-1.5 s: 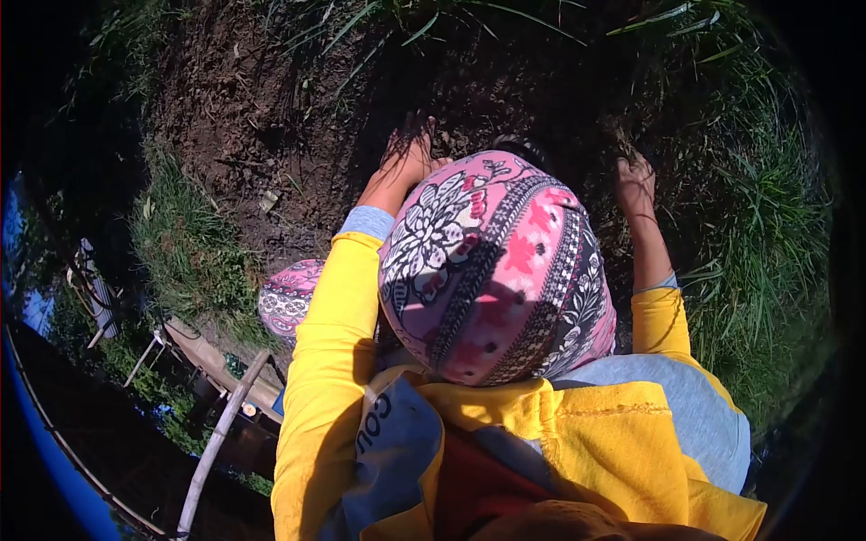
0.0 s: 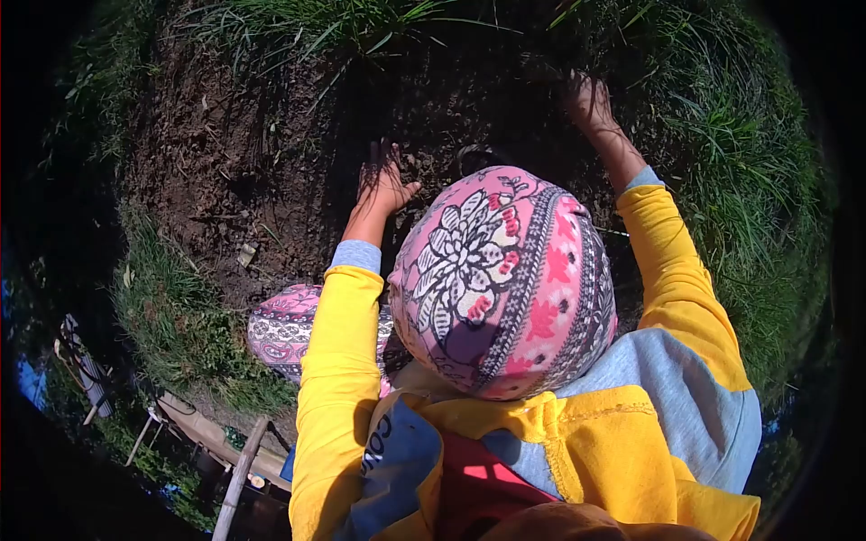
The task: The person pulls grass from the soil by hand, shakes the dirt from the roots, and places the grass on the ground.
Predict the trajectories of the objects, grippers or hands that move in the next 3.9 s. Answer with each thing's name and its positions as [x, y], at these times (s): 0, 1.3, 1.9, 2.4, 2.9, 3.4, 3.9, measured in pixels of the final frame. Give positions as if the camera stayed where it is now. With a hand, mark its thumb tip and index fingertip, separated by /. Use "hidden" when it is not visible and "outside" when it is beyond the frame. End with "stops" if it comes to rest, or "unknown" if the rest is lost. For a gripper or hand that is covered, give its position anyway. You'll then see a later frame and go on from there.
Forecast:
large grass clump with roots: [345, 22] [345, 22] [345, 22] [345, 5] [309, 55] [315, 65] [315, 71]
small grass tuft with roots: [574, 78] [590, 185] [600, 108] [526, 99] [506, 60] hidden hidden
left hand: [418, 185]/[392, 141] [424, 180]/[395, 140] [412, 175]/[394, 141] [412, 39]/[410, 23] [370, 44]/[368, 46] [376, 67]/[378, 67] [385, 75]/[383, 75]
right hand: [566, 76]/[571, 75] [582, 203]/[586, 201] [598, 127]/[604, 129] [528, 113]/[537, 118] [512, 96]/[517, 92] [367, 38]/[355, 51] [372, 49]/[360, 59]

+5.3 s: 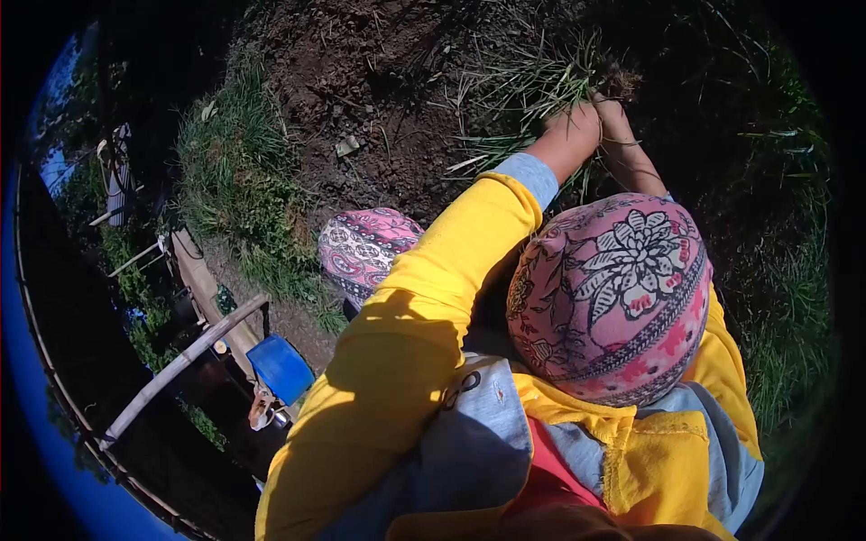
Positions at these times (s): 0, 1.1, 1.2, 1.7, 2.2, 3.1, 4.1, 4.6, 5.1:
large grass clump with roots: [562, 89] [620, 73] [635, 58] [649, 95] [657, 65] [641, 63] [655, 62] [506, 50] [237, 145]
left hand: [587, 110]/[581, 105] [552, 139]/[541, 108] [549, 136]/[537, 106] [518, 136]/[505, 105] [499, 135]/[484, 103] [495, 129]/[481, 101] [503, 120]/[486, 94] [529, 58]/[530, 64] [226, 153]/[196, 192]
right hand: [591, 88]/[574, 88] [644, 81]/[646, 76] [647, 80]/[649, 76] [663, 100]/[670, 92] [672, 95]/[680, 95] [653, 90]/[656, 83] [668, 78]/[669, 70] [524, 118]/[518, 72] [602, 18]/[590, 5]

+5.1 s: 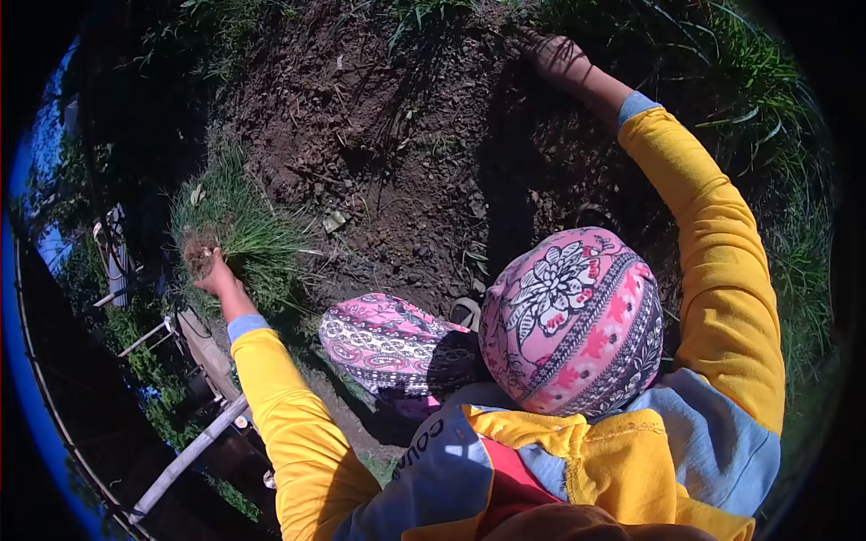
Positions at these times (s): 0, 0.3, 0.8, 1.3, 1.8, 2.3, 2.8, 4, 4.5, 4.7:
bunch of grass with brown roots: hidden hidden hidden [537, 126] [547, 66] [539, 71] [520, 147] [540, 147] [579, 134] [583, 133]
left hand: [219, 248]/[197, 285] [265, 231]/[227, 234] [318, 202]/[284, 187] [335, 180]/[304, 164] [487, 107]/[467, 74] [489, 141]/[476, 111] [483, 158]/[470, 131] [533, 83]/[542, 73] [567, 44]/[565, 43] [561, 49]/[558, 49]
right hand: [534, 53]/[521, 43] [559, 41]/[565, 35] [550, 53]/[553, 55] [546, 132]/[553, 134] [555, 62]/[556, 58] [546, 66]/[549, 67] [536, 144]/[542, 146] [551, 158]/[560, 154] [586, 141]/[592, 129] [587, 138]/[594, 128]

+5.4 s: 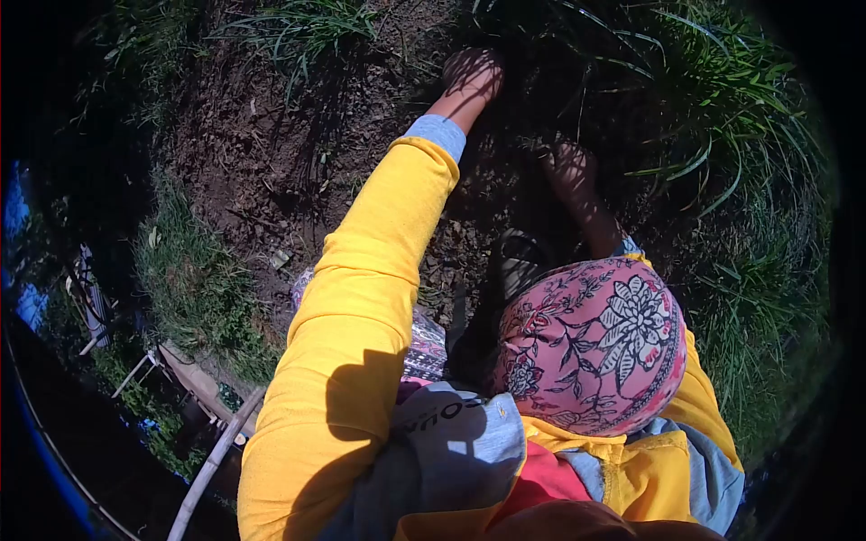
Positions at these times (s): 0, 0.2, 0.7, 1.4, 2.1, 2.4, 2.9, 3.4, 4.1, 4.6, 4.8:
bunch of grass with brown roots: [539, 143] [539, 104] [508, 59] [497, 139] [476, 34] [484, 52] [485, 102] [534, 50] [488, 46] [512, 31] [518, 33]
left hand: [490, 67]/[490, 69] [484, 82]/[482, 83] [492, 99]/[489, 97] [488, 188]/[485, 183] [446, 208]/[422, 180] [450, 206]/[429, 179] [453, 200]/[431, 173] [440, 200]/[419, 170] [407, 199]/[384, 174] [402, 204]/[379, 180] [394, 215]/[372, 193]
right hand: [545, 156]/[556, 145] [536, 107]/[547, 99] [514, 81]/[504, 54] [496, 142]/[499, 135] [484, 27]/[487, 24] [496, 37]/[499, 39] [500, 85]/[501, 77] [540, 48]/[544, 49] [500, 42]/[495, 28] [521, 22]/[527, 22] [515, 22]/[522, 23]

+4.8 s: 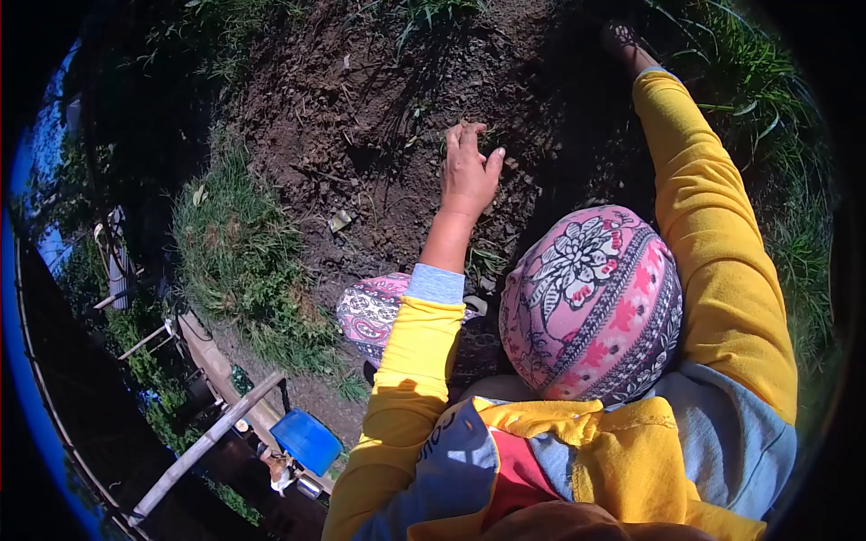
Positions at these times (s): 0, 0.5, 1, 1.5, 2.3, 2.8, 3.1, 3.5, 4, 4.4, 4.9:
bunch of grass with brown roots: [598, 32] [616, 117] [638, 74] [633, 100] [617, 103] [585, 104] [560, 67] [569, 3] [589, 6] [587, 45] [538, 18]
left hand: [499, 150]/[481, 126] [507, 142]/[490, 117] [495, 157]/[473, 132] [493, 156]/[472, 132] [486, 147]/[466, 125] [491, 148]/[472, 125] [492, 151]/[474, 129] [488, 154]/[470, 133] [481, 155]/[464, 134] [494, 147]/[475, 124] [493, 152]/[475, 131]
right hand: [596, 22]/[600, 25] [633, 123]/[634, 119] [656, 99]/[657, 93] [646, 101]/[652, 97] [634, 105]/[636, 104] [610, 114]/[606, 100] [585, 61]/[577, 52] outside [598, 5]/[604, 4] [603, 66]/[601, 59] [563, 7]/[557, 0]

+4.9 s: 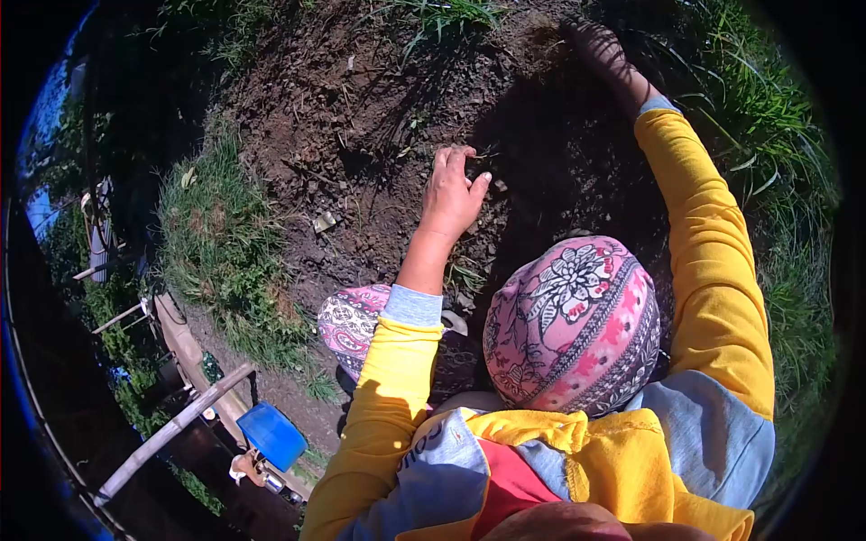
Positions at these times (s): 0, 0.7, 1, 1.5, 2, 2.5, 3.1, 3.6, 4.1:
bunch of grass with brown roots: [549, 43] [528, 42] [581, 15] [590, 28] [557, 51] [626, 45] [642, 51] [564, 102] [621, 33]
left hand: [486, 176]/[471, 152] [479, 170]/[465, 148] [476, 170]/[461, 148] [477, 170]/[463, 149] [474, 167]/[458, 145] [478, 167]/[463, 145] [475, 165]/[463, 144] [475, 152]/[468, 136] [474, 153]/[463, 133]
right hand: [577, 35]/[572, 27] [560, 36]/[561, 30] outside [603, 5]/[615, 7] [583, 48]/[588, 46] [636, 39]/[640, 39] [650, 44]/[654, 41] [592, 97]/[591, 91] [629, 24]/[628, 20]

